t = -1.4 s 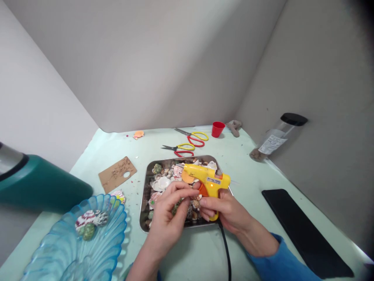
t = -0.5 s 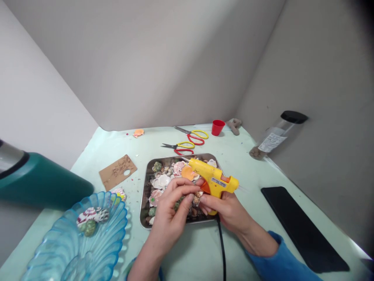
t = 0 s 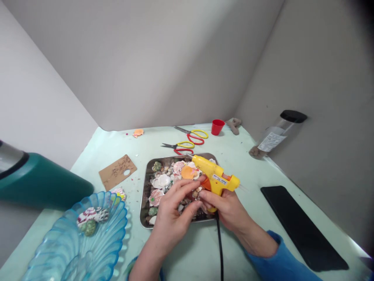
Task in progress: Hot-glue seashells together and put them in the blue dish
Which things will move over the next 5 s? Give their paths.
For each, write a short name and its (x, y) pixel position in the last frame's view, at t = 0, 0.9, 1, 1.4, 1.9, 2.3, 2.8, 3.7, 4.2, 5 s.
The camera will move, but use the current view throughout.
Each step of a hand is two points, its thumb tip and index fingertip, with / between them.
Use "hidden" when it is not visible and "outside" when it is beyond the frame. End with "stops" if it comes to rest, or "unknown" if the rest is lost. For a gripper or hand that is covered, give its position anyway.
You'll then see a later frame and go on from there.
small white seashell: (199, 191) (196, 188) (196, 188) (196, 189) (196, 190) (196, 184) (197, 191) stops
left hand: (200, 201)/(204, 183) (196, 192)/(199, 182) (197, 193)/(199, 183) (200, 194)/(198, 182) (199, 192)/(199, 184) (195, 190)/(195, 182) (196, 192)/(200, 187) (195, 193)/(196, 191) (198, 193)/(195, 195) (194, 192)/(198, 188)
right hand: (200, 191)/(202, 190) (199, 187)/(201, 191) (199, 186)/(200, 190) (198, 186)/(200, 190) (197, 188)/(200, 190) (201, 185)/(200, 182) (199, 186)/(198, 185) (201, 186)/(200, 180) stops

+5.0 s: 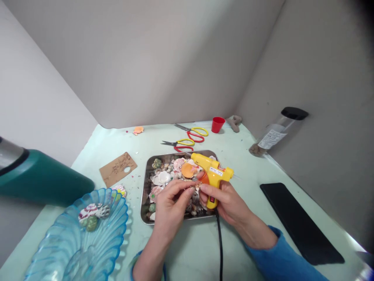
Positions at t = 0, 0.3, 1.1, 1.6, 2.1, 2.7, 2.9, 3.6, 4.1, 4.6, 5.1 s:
yellow hot glue gun: (214, 170) (213, 170) (208, 170) (214, 168) (214, 173) (220, 169) (220, 171) (220, 172) (221, 172) (214, 191) (209, 197)
small white seashell: (197, 187) (196, 187) (169, 177) (175, 176) (191, 193) (194, 185) (193, 186) (193, 186) (194, 186) (177, 177) (175, 176)
left hand: (194, 188)/(198, 185) (193, 188)/(197, 182) (170, 176)/(169, 178) (176, 179)/(176, 170) (192, 188)/(188, 191) (195, 187)/(192, 187) (195, 187)/(192, 187) (195, 188)/(195, 186) (193, 188)/(194, 186) (177, 180)/(177, 178) (174, 177)/(174, 177)
right hand: (200, 184)/(199, 178) (200, 185)/(199, 178) (193, 182)/(196, 176) (197, 178)/(201, 173) (195, 187)/(196, 179) (200, 182)/(203, 173) (199, 182)/(203, 174) (199, 182)/(203, 174) (199, 182)/(203, 175) (203, 195)/(202, 191) (204, 200)/(200, 195)

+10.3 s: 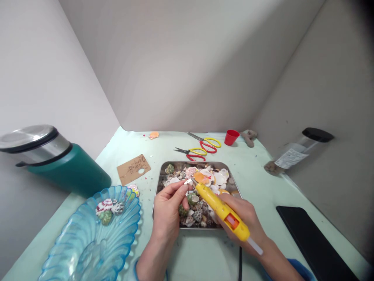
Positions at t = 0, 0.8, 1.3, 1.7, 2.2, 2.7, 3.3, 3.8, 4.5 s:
yellow hot glue gun: (223, 211) (221, 213) (221, 214) (222, 200) (220, 199) (216, 198) stops
right hand: (215, 211)/(214, 210) (214, 213)/(212, 210) (214, 214)/(213, 213) (226, 206)/(219, 201) (229, 204)/(228, 191) (202, 205)/(202, 207) (203, 196)/(205, 200) (200, 196)/(202, 200) (203, 185)/(199, 188)

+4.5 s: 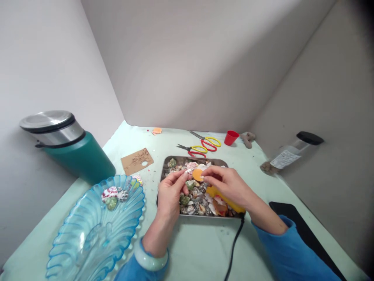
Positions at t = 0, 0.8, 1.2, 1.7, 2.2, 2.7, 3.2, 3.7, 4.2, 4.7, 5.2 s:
small white seashell: (188, 172) (195, 174) (195, 175) (196, 175) (189, 172) stops
tiny pale seashell: (202, 177) (199, 171) (198, 173) (198, 174) (205, 185) hidden hidden hidden hidden hidden hidden
left hand: (190, 172)/(188, 172) (196, 177)/(194, 176) (197, 178)/(195, 177) (197, 179)/(197, 176) (191, 173)/(189, 173) stops
right hand: (205, 176)/(201, 179) (204, 172)/(200, 174) (203, 174)/(200, 177) (203, 174)/(200, 177) (210, 185)/(211, 192) (208, 203)/(209, 210) (209, 186)/(211, 191) (199, 190)/(200, 195) (199, 188)/(198, 191) (195, 184)/(189, 184) (191, 183)/(188, 183)

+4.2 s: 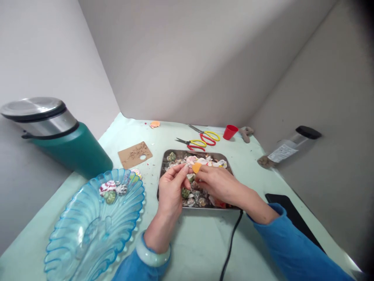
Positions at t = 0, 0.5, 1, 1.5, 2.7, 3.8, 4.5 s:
small beige seashell: hidden (191, 176) (192, 171) (198, 168) (198, 167) (209, 167) (202, 170)
left hand: (190, 166)/(188, 165) (191, 167)/(188, 166) (190, 168)/(188, 167) (192, 167)/(189, 167) (196, 170)/(197, 169) stops
right hand: (199, 181)/(198, 184) (197, 177)/(190, 178) (193, 176)/(190, 176) (204, 171)/(199, 168) (205, 175)/(198, 170) (212, 172)/(206, 168) (205, 168)/(201, 173)

